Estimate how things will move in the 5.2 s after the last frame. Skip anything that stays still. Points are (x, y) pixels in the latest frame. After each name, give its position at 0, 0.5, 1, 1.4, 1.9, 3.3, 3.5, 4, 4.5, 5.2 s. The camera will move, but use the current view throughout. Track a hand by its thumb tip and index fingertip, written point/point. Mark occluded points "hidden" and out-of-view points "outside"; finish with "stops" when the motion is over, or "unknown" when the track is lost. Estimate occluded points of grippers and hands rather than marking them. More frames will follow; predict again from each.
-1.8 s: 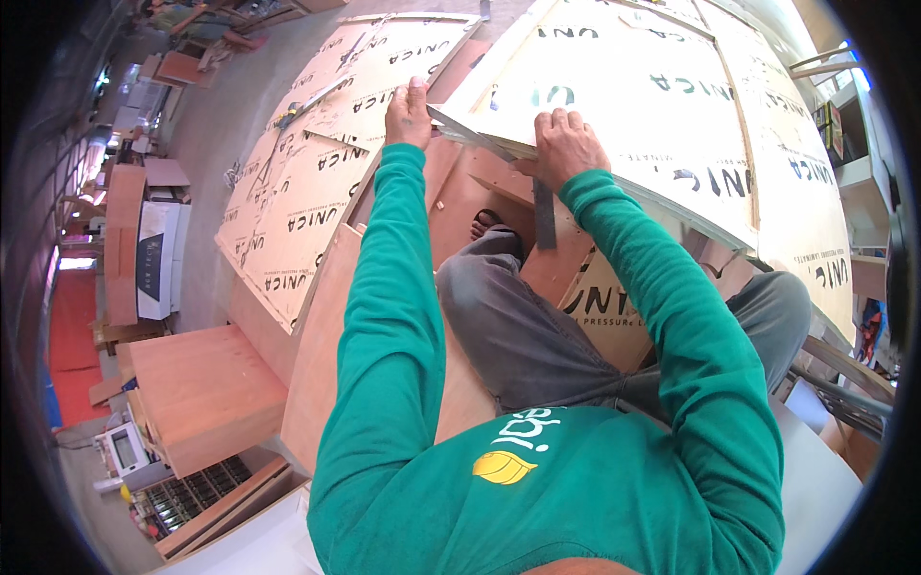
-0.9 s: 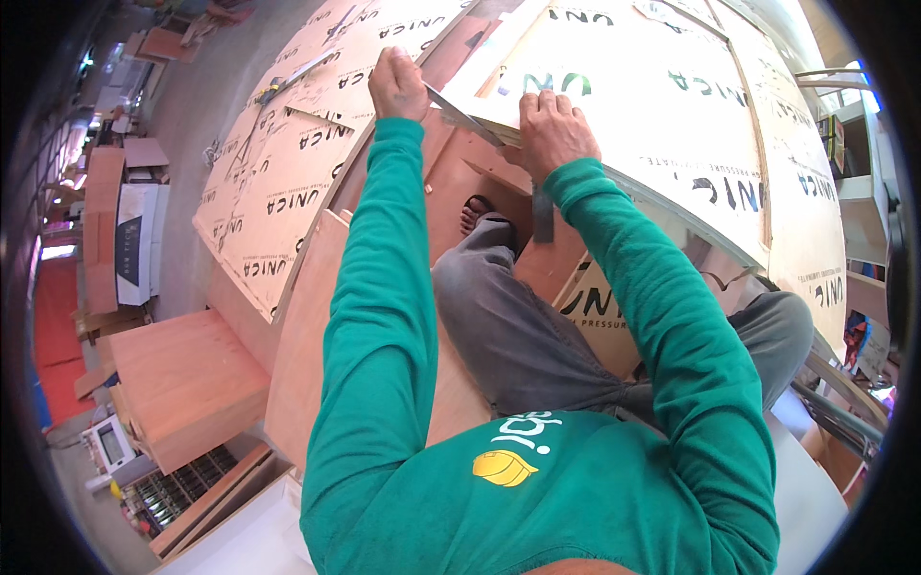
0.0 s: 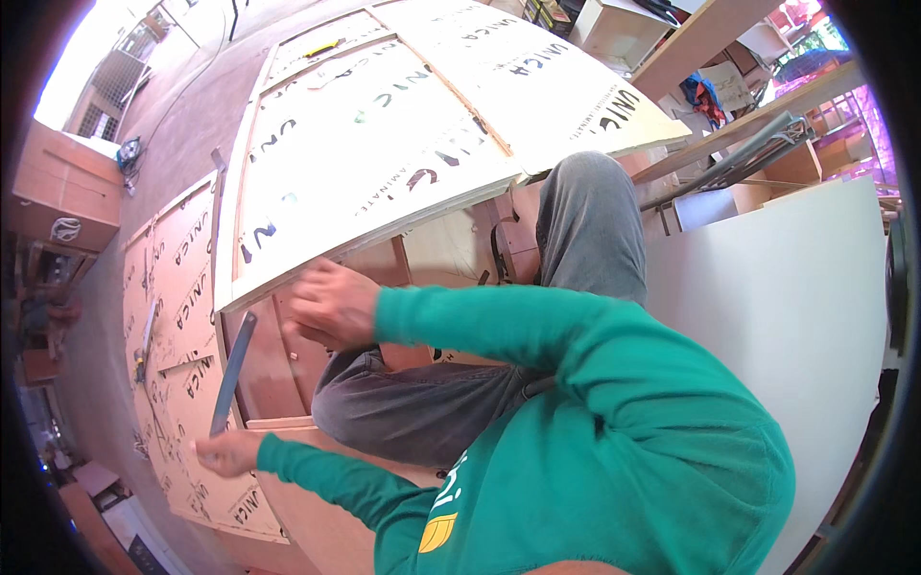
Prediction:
steel ruler: (233, 374) (331, 192) (456, 78) (493, 54) (511, 43) hidden hidden hidden (580, 49) (555, 97)
left hand: (190, 439)/(199, 435) (271, 413)/(279, 377) (402, 423)/(398, 428) (388, 397)/(381, 401) (377, 386)/(369, 389) (405, 388)/(394, 387) (409, 384)/(398, 383) (388, 375)/(375, 372) (355, 320)/(349, 320) (311, 341)/(320, 351)
right hand: (299, 332)/(309, 316) (330, 207)/(317, 248) (483, 35)/(472, 58) (495, 39)/(485, 51) (497, 47)/(493, 51) (563, 71)/(563, 71) (563, 63)/(561, 56) (579, 94)/(563, 80) (590, 69)/(584, 61) (584, 89)/(581, 89)

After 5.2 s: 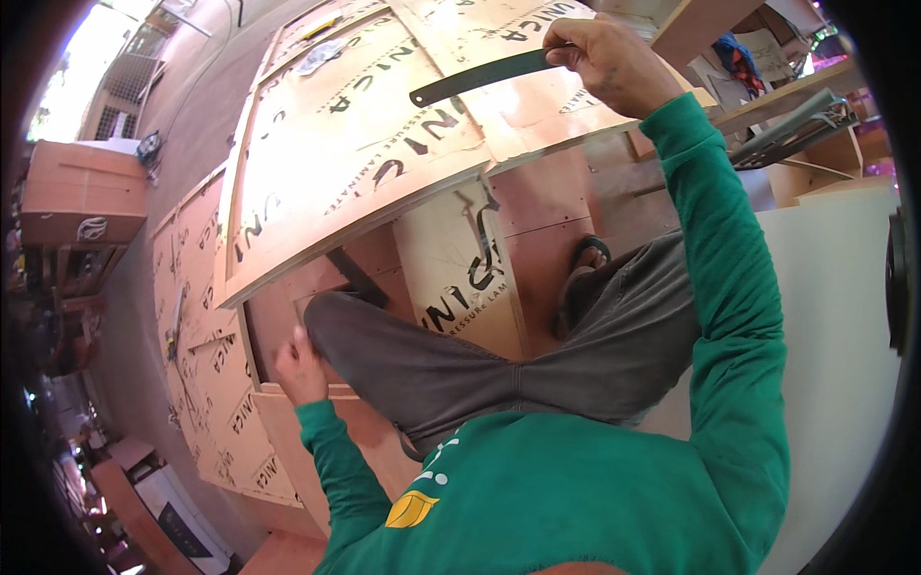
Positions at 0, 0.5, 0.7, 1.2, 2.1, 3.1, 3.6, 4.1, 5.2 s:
steel ruler: (525, 63) (475, 116) (470, 120) (487, 154) (497, 141) (484, 149) (488, 149) (491, 154) (501, 142)
left hand: (303, 329)/(314, 337) (435, 151)/(412, 130) (416, 148)/(406, 139) (429, 204)/(433, 198) (454, 177)/(444, 142) (446, 191)/(453, 149) (449, 189)/(453, 147) stops
right hand: (559, 50)/(558, 50) (539, 89)/(546, 87) (540, 97)/(541, 91) (551, 117)/(552, 92) (543, 98)/(545, 94) (541, 108)/(531, 110) (544, 113)/(538, 116) (548, 118)/(539, 117) outside

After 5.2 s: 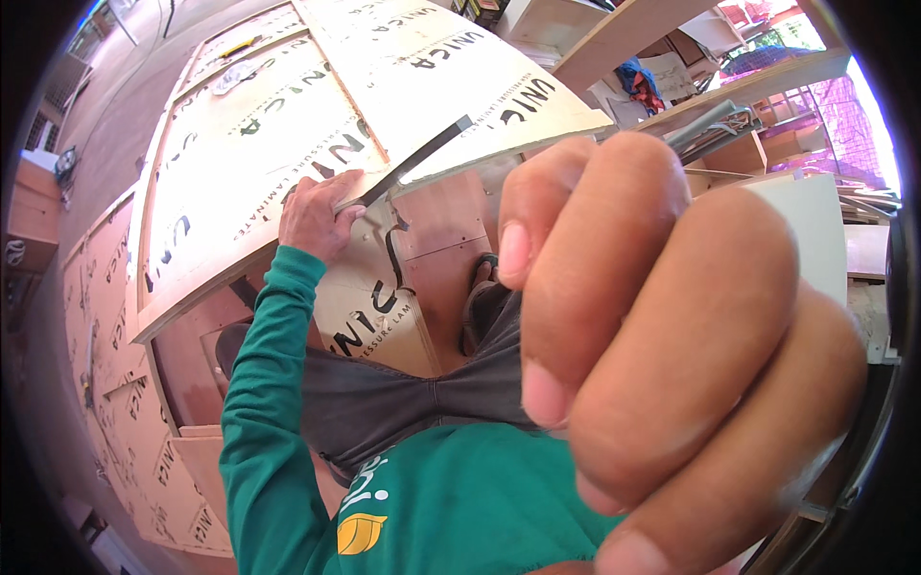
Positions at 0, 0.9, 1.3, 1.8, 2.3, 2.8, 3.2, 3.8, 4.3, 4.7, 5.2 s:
right hand: (640, 542)/(634, 536) (449, 114)/(458, 79) (454, 124)/(453, 127) (463, 127)/(456, 130) (463, 127)/(463, 128) (465, 126)/(459, 126) (457, 126)/(461, 127) (461, 138)/(471, 139) (445, 120)/(453, 117) (457, 126)/(462, 127) (445, 125)/(459, 122)

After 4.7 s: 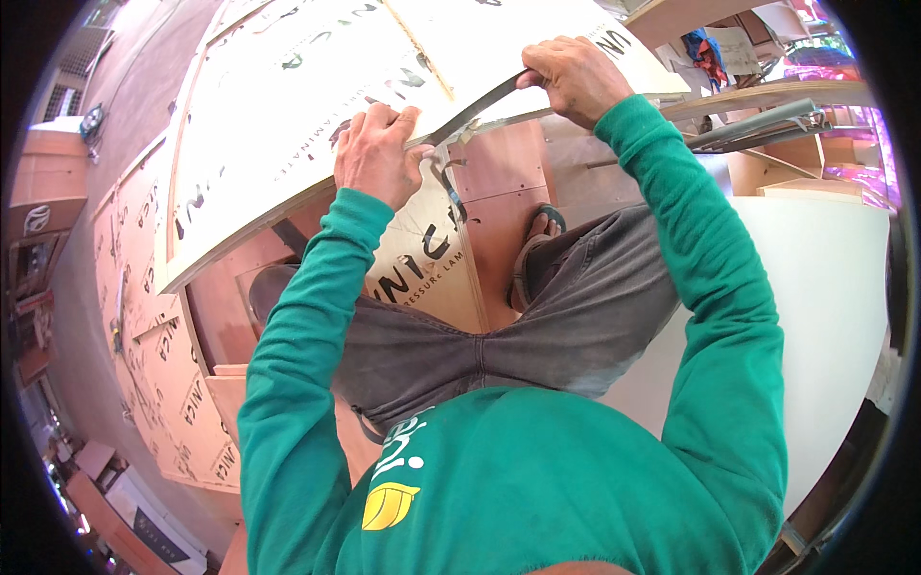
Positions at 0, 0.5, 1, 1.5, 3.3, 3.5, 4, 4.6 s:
steel ruler: (473, 109) (471, 106) (476, 117) (474, 117) outside outside hidden hidden
left hand: (419, 151)/(413, 113) (420, 150)/(412, 112) (421, 149)/(413, 112) (419, 151)/(409, 112) (457, 164)/(453, 137) (449, 146)/(461, 134) (446, 229)/(449, 219) (487, 121)/(482, 112)
right hand: (529, 70)/(535, 72) (517, 68)/(533, 67) (530, 81)/(534, 81) (532, 82)/(533, 80) (612, 25)/(618, 41) (608, 14)/(619, 30) outside/(622, 21) outside/(639, 8)

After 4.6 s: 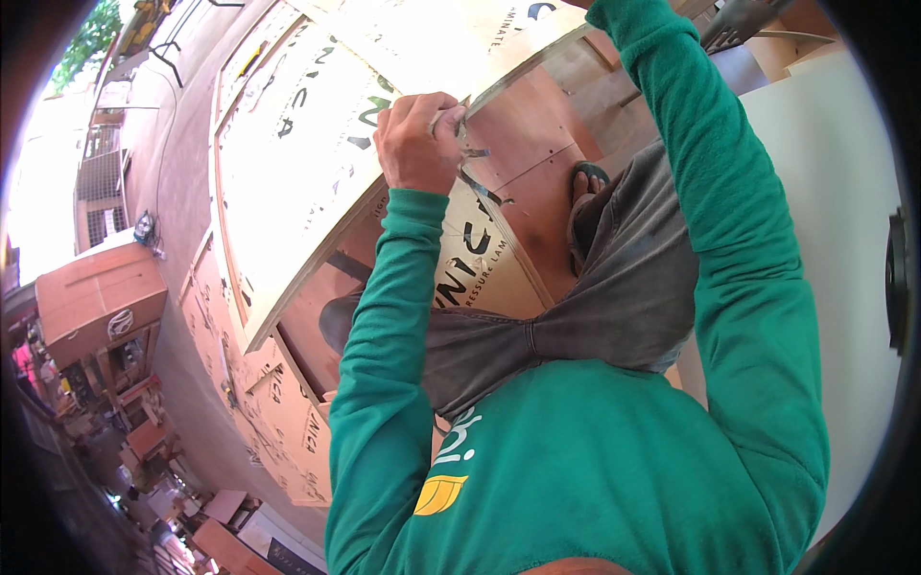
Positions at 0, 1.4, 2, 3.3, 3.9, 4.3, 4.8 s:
steel ruler: hidden hidden hidden (503, 173) (518, 166) (486, 186) (494, 193)
left hand: (459, 113)/(450, 107) (452, 103)/(446, 99) (455, 111)/(451, 93) (430, 124)/(418, 122) (431, 121)/(417, 119) (429, 121)/(419, 122) (389, 117)/(393, 115)
right hand: outside outside outside (492, 171)/(495, 189) (506, 163)/(510, 180) (476, 187)/(477, 201) (491, 206)/(504, 215)

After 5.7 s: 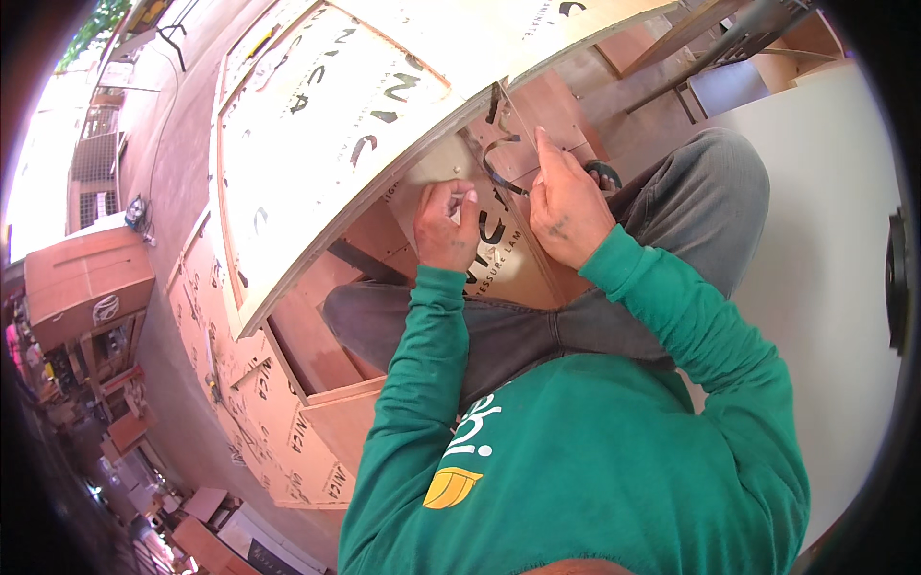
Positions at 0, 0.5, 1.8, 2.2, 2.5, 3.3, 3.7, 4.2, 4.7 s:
steel ruler: (535, 147) (535, 153) (518, 161) (518, 161) (519, 159) (472, 253) outside (522, 51) (489, 74)
left hand: (470, 194)/(466, 187) (462, 201)/(462, 198) (462, 195)/(462, 194) (465, 195)/(465, 196) (466, 196)/(469, 195) (472, 196)/(471, 196) (519, 137)/(493, 128) (496, 134)/(489, 129) (470, 126)/(464, 121)
right hand: (535, 189)/(540, 136) (524, 192)/(540, 140) (517, 169)/(524, 143) (516, 168)/(515, 166) (514, 161)/(513, 179) (470, 268)/(470, 251) outside (566, 12)/(556, 17) (513, 39)/(511, 41)

